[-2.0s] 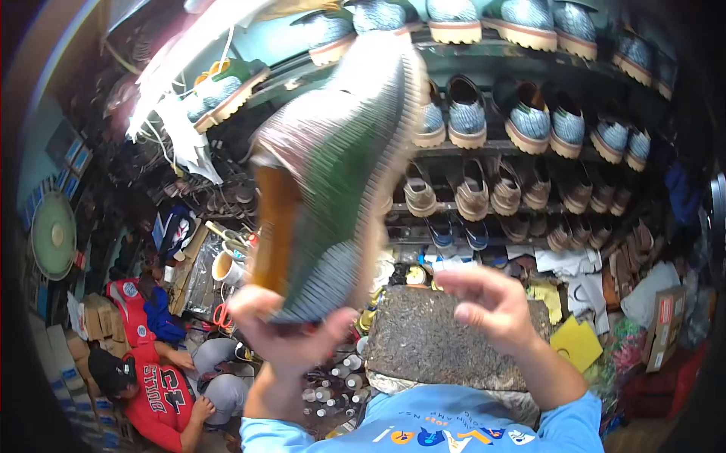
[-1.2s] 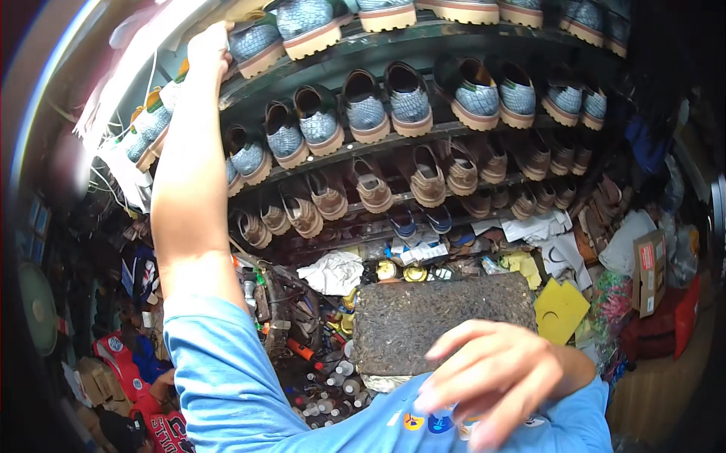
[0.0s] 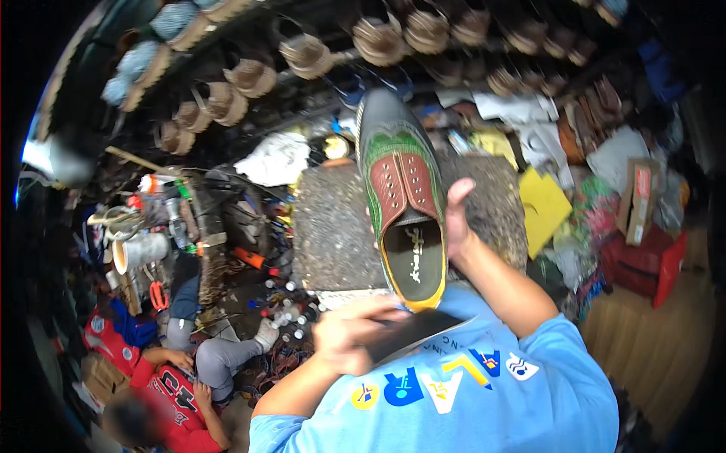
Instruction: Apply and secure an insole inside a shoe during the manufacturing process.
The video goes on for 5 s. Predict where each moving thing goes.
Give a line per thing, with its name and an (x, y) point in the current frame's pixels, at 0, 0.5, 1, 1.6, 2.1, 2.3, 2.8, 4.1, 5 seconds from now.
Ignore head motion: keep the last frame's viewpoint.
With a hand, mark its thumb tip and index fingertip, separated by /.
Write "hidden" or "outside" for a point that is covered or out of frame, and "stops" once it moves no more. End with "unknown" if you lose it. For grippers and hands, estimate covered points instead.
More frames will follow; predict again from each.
green brogue shoe with brown lace panel: (403, 195) (439, 196) (446, 203) (432, 211) (429, 206) (428, 206) (447, 187) stops
black leather insole: (417, 334) (338, 256) (342, 237) (335, 258) (334, 263) (331, 258) (334, 212) (440, 260) (484, 252)
left hand: (367, 322)/(372, 311) (326, 281)/(305, 283) (376, 270)/(373, 251) (339, 287)/(309, 263) (327, 282)/(307, 275) (325, 274)/(311, 273) (338, 250)/(326, 255) (420, 245)/(419, 230) (459, 233)/(454, 221)
right hand: (477, 180)/(380, 173) (508, 168)/(425, 164) (506, 215)/(513, 199) (478, 296)/(486, 280) (478, 297)/(464, 239) (476, 300)/(463, 239) (499, 291)/(484, 193) (472, 225)/(467, 186) (516, 226)/(504, 194)

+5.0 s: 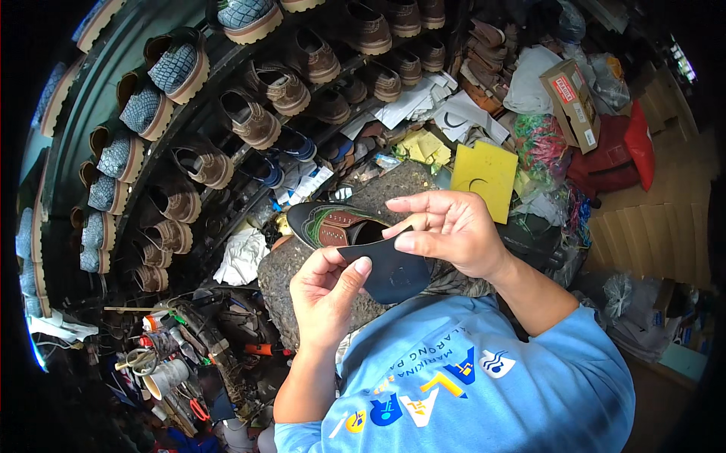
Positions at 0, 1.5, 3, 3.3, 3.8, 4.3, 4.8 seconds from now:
green brogue shoe with brown lace panel: (338, 228) (338, 228) (338, 228) (338, 228) (338, 228) (347, 247) (324, 232)
black leather insole: (389, 270) (395, 221) (382, 278) (405, 307) (224, 303) (220, 295) (423, 224)
left hand: (363, 264)/(356, 255) (367, 248)/(353, 245) (345, 290)/(331, 276) (376, 337)/(380, 313) (245, 335)/(242, 297) (235, 317)/(227, 297) (399, 260)/(407, 229)
right hand: (407, 231)/(388, 208) (399, 252)/(434, 161) (366, 246)/(348, 231) (413, 297)/(377, 238) (427, 284)/(422, 250) (440, 259)/(430, 234) (456, 253)/(461, 213)

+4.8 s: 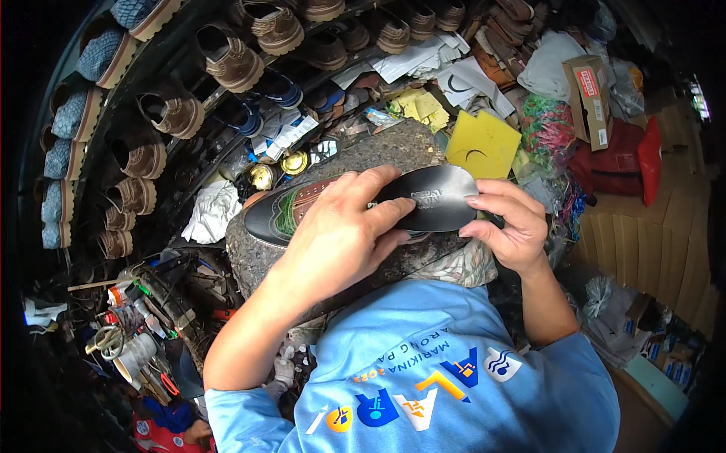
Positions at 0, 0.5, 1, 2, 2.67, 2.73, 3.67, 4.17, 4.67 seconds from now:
green brogue shoe with brown lace panel: (309, 208) (358, 205) (308, 172) (317, 167) (345, 173) (346, 172) (355, 183) (350, 195) (345, 189)
black leather insole: (429, 199) (405, 202) (403, 216) (412, 212) (410, 212) (410, 211) (387, 216) (378, 207) (382, 204)
left hand: (393, 239)/(409, 204) (359, 217)/(371, 207) (371, 239)/(367, 241) (382, 241)/(380, 234) (374, 238)/(379, 220) (375, 239)/(380, 221) (378, 247)/(372, 237) (368, 250)/(361, 244) (380, 238)/(378, 238)
right hand: (461, 239)/(475, 194) (422, 239)/(432, 209) (413, 239)/(419, 196) (418, 239)/(421, 190) (412, 239)/(419, 191) (411, 239)/(419, 189) (410, 227)/(420, 217) (414, 239)/(403, 222) (427, 219)/(426, 210)

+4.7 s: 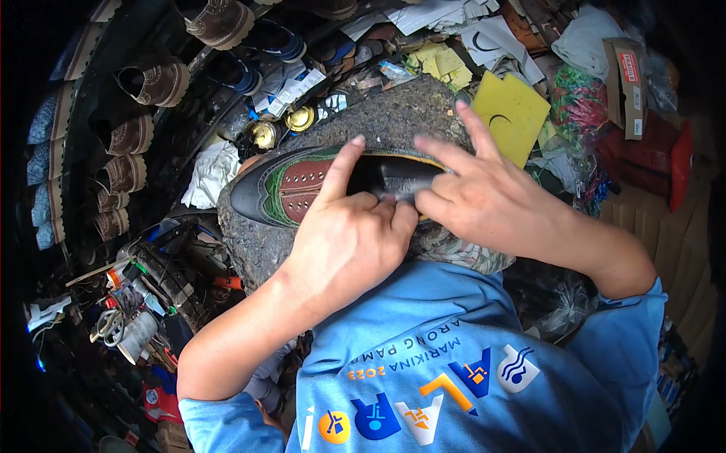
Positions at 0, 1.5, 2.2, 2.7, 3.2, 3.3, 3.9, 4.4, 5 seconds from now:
green brogue shoe with brown lace panel: (331, 187) (395, 114) (390, 106) (385, 116) (386, 121) (379, 123) (385, 122) (390, 122) (394, 118)
black leather insole: (391, 179) (400, 183) (385, 163) (388, 164) (390, 165) (389, 182) (393, 180) (402, 180) (409, 177)
left hand: (387, 220)/(385, 219) (419, 273)/(410, 217) (449, 240)/(411, 162) (448, 218)/(392, 150) (422, 282)/(398, 225) (348, 248)/(312, 250) (240, 229)/(265, 269) (347, 262)/(322, 207) (438, 273)/(409, 209)
right hand: (445, 200)/(445, 190) (477, 90)/(376, 88) (468, 83)/(372, 87) (452, 75)/(360, 87) (447, 79)/(363, 90) (442, 77)/(361, 89) (437, 77)/(365, 89) (444, 77)/(366, 89) (458, 82)/(375, 87)

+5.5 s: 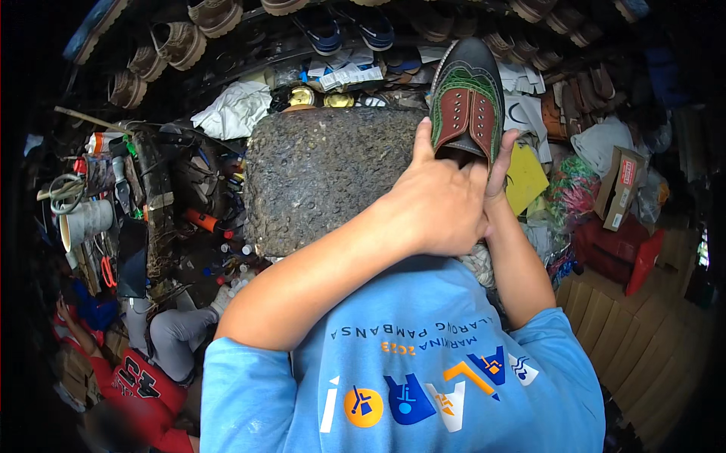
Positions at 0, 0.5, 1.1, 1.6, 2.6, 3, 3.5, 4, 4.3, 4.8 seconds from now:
green brogue shoe with brown lace panel: (467, 119) (468, 123) (470, 118) (458, 127) (450, 144) (450, 142) (462, 146) (470, 141) (454, 131) (446, 136)
black leather insole: (453, 172) (458, 163) (451, 167) (445, 171) (437, 198) (437, 197) (456, 212) (458, 203) (448, 167) (437, 180)
left hand: (484, 230)/(466, 172) (478, 246)/(469, 169) (477, 243)/(473, 168) (466, 249)/(468, 190) (385, 263)/(428, 187) (413, 276)/(428, 192) (417, 243)/(461, 157) (416, 263)/(446, 221) (474, 263)/(466, 170) (450, 271)/(439, 183)
right hand: (528, 128)/(454, 103) (526, 131)/(452, 107) (530, 132)/(461, 103) (524, 129)/(453, 101) (517, 134)/(452, 104) (519, 135)/(449, 108) (526, 142)/(454, 112) (528, 143)/(457, 119) (515, 128)/(448, 107) (508, 128)/(441, 106)

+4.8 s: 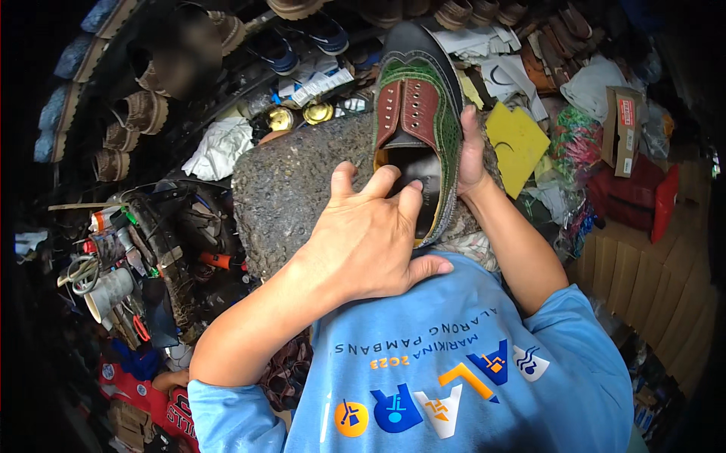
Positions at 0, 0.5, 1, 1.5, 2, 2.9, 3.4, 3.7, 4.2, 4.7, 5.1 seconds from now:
green brogue shoe with brown lace panel: (415, 127) (416, 125) (420, 124) (417, 120) (395, 118) (388, 120) (413, 117) (381, 127) (375, 125) (369, 127) (383, 131)
black leather insole: (417, 176) (421, 174) (424, 176) (421, 173) (403, 158) (393, 175) (400, 159) hidden hidden hidden hidden
left hand: (445, 270)/(416, 181) (445, 264)/(424, 175) (446, 278)/(414, 196) (420, 241)/(418, 208) (436, 233)/(443, 213) (415, 241)/(434, 226) (365, 209)/(394, 156) (352, 182)/(358, 170) (406, 102)/(407, 86) (390, 122)/(396, 110) (350, 191)/(358, 185)
right hand: (477, 102)/(405, 96) (476, 103)/(399, 101) (480, 100)/(403, 97) (482, 96)/(403, 94) (431, 187)/(413, 175) (406, 172)/(395, 158) (477, 86)/(402, 87) (406, 108)/(367, 118) (380, 111)/(361, 106) (361, 122)/(351, 108) (402, 124)/(369, 119)

